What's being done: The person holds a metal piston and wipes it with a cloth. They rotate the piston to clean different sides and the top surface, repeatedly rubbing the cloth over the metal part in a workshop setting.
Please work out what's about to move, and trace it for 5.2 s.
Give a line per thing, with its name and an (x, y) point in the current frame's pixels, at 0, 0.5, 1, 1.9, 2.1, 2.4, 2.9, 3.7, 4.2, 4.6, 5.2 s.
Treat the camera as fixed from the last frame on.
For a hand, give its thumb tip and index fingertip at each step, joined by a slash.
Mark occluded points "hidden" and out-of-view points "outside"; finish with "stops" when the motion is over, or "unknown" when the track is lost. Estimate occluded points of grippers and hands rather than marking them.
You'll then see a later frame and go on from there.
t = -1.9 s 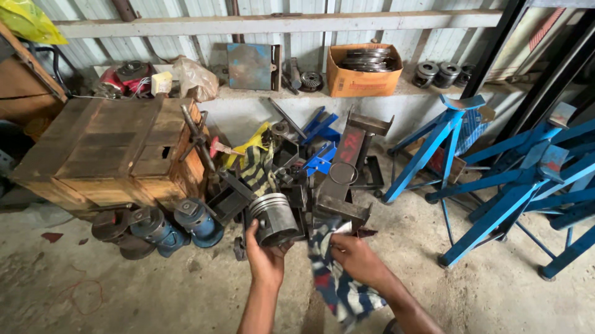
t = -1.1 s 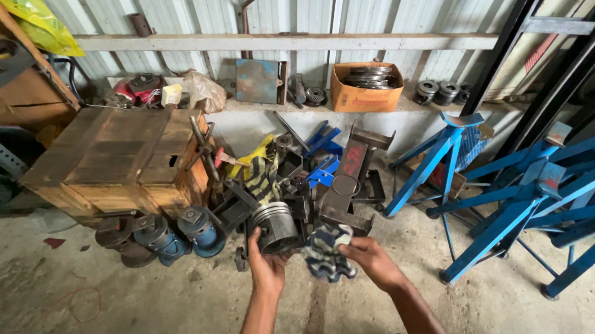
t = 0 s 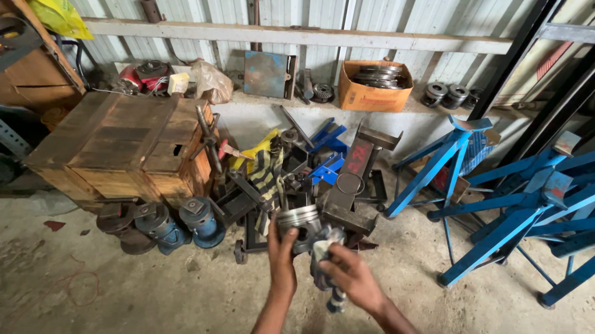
silver metal piston: (300, 229) (320, 233) (310, 237) (295, 229) (303, 235) (307, 234) (295, 227) (291, 224) (318, 233) (306, 235) (312, 238)
blue and white striped cloth: (327, 264) (331, 280) (333, 301) (336, 265) (324, 276) (325, 301) (336, 280) (331, 281) (319, 299) (327, 254) (330, 294)
left hand: (293, 230)/(279, 211) (306, 234)/(297, 218) (310, 238)/(293, 215) (289, 228)/(276, 209) (302, 234)/(288, 209) (308, 238)/(286, 206) (291, 231)/(273, 204) (267, 227)/(289, 217) (293, 234)/(314, 231) (291, 227)/(306, 230) (302, 236)/(307, 214)
right hand: (325, 265)/(322, 257) (331, 259)/(333, 250) (323, 266)/(318, 246) (331, 264)/(327, 257) (329, 265)/(323, 250) (322, 267)/(312, 247) (341, 255)/(322, 238) (328, 256)/(321, 244) (328, 256)/(322, 246) (319, 262)/(318, 254) (341, 253)/(325, 250)

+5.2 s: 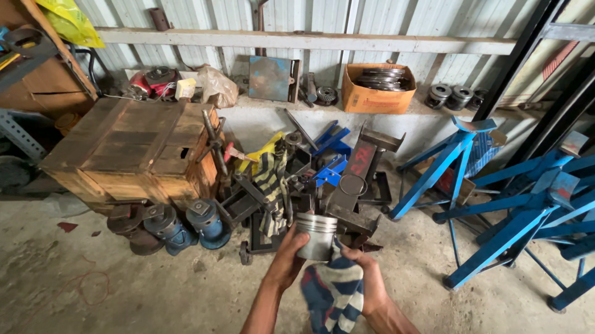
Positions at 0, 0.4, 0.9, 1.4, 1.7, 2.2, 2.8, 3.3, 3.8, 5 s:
silver metal piston: (315, 237) (313, 242) (311, 239) (300, 234) (299, 232) (311, 239) (337, 250) (339, 250) (339, 255) (309, 248)
blue and white striped cloth: (333, 292) (335, 291) (336, 290) (338, 279) (338, 265) (348, 253) (353, 240) (357, 229) (354, 240) (356, 242)
left hand: (305, 235)/(311, 214) (298, 229)/(309, 231) (302, 231)/(303, 217) (282, 227)/(295, 219) (275, 225)/(301, 220) (298, 238)/(305, 216) (351, 275)/(314, 224) (347, 274)/(323, 225) (345, 278)/(332, 230) (283, 236)/(294, 223)
right hand: (344, 252)/(328, 249) (334, 270)/(325, 256) (331, 258)/(320, 254) (349, 246)/(332, 246) (354, 247)/(339, 221) (361, 231)/(356, 215) (354, 236)/(338, 230) (355, 242)/(350, 228) (352, 246)/(350, 232) (373, 229)/(358, 221)

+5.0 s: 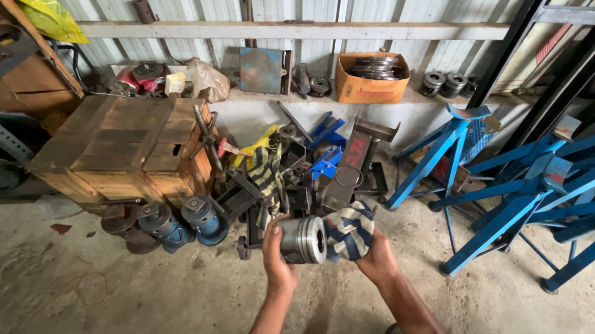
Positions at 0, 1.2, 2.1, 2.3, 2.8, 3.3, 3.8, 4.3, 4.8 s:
silver metal piston: (302, 240) (296, 236) (293, 238) (293, 235) (309, 243) (311, 245) (332, 270) (329, 256) (321, 248)
blue and white striped cloth: (350, 232) (364, 239) (359, 245) (354, 240) (336, 252) (336, 258) (352, 263) (357, 257) (339, 271)
left hand: (276, 230)/(286, 215) (266, 223)/(280, 211) (266, 225)/(280, 214) (267, 224)/(278, 211) (314, 237)/(301, 220) (318, 241)/(304, 223) (334, 270)/(330, 244) (329, 265)/(321, 236) (324, 256)/(313, 230)
right hand: (366, 218)/(351, 212) (366, 212)/(355, 209) (351, 236)/(346, 219) (349, 245)/(354, 226) (330, 247)/(325, 234) (334, 251)/(329, 233) (330, 256)/(323, 252) (325, 250)/(317, 255) (323, 250)/(315, 260)

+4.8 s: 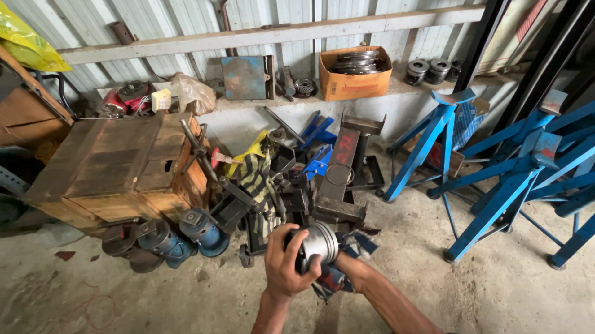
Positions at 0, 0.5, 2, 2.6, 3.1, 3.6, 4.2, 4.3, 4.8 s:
silver metal piston: (314, 247) (306, 238) (321, 235) (294, 229) (304, 229) (312, 235) (326, 241) (322, 241) (311, 234)
blue and white striped cloth: (340, 269) (340, 266) (355, 233) (337, 262) (333, 291) (335, 271) (352, 277) (358, 275) (342, 262)
left hand: (318, 255)/(305, 230) (312, 248)/(296, 227) (329, 251)/(308, 221) (276, 229)/(287, 224) (291, 233)/(287, 222) (301, 234)/(286, 215) (315, 244)/(302, 214) (312, 241)/(299, 214) (294, 233)/(289, 216)
right hand: (323, 250)/(316, 260) (342, 243)/(331, 248) (348, 229)/(341, 236) (340, 248)/(345, 250) (310, 261)/(322, 215) (321, 264)/(329, 215) (347, 221)/(335, 225) (344, 223)/(335, 223) (316, 260)/(327, 215)

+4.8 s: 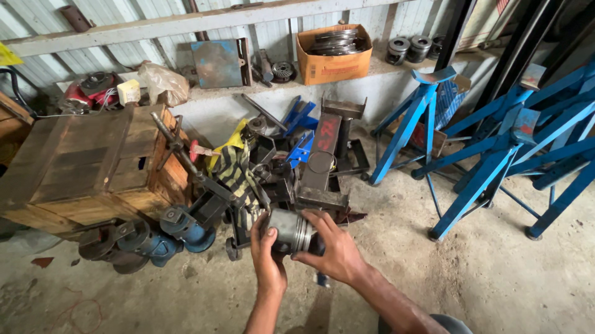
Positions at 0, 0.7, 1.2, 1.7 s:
silver metal piston: (288, 232) (295, 261) (304, 243) (296, 237)
blue and white striped cloth: (321, 260) (320, 294) (308, 300) (329, 275)
left hand: (271, 232)/(265, 213) (261, 237)/(259, 220) (315, 249)/(287, 218) (298, 241)/(272, 214)
right hand: (295, 259)/(304, 212) (312, 235)/(302, 231) (324, 229)/(307, 230) (322, 216)/(302, 226)

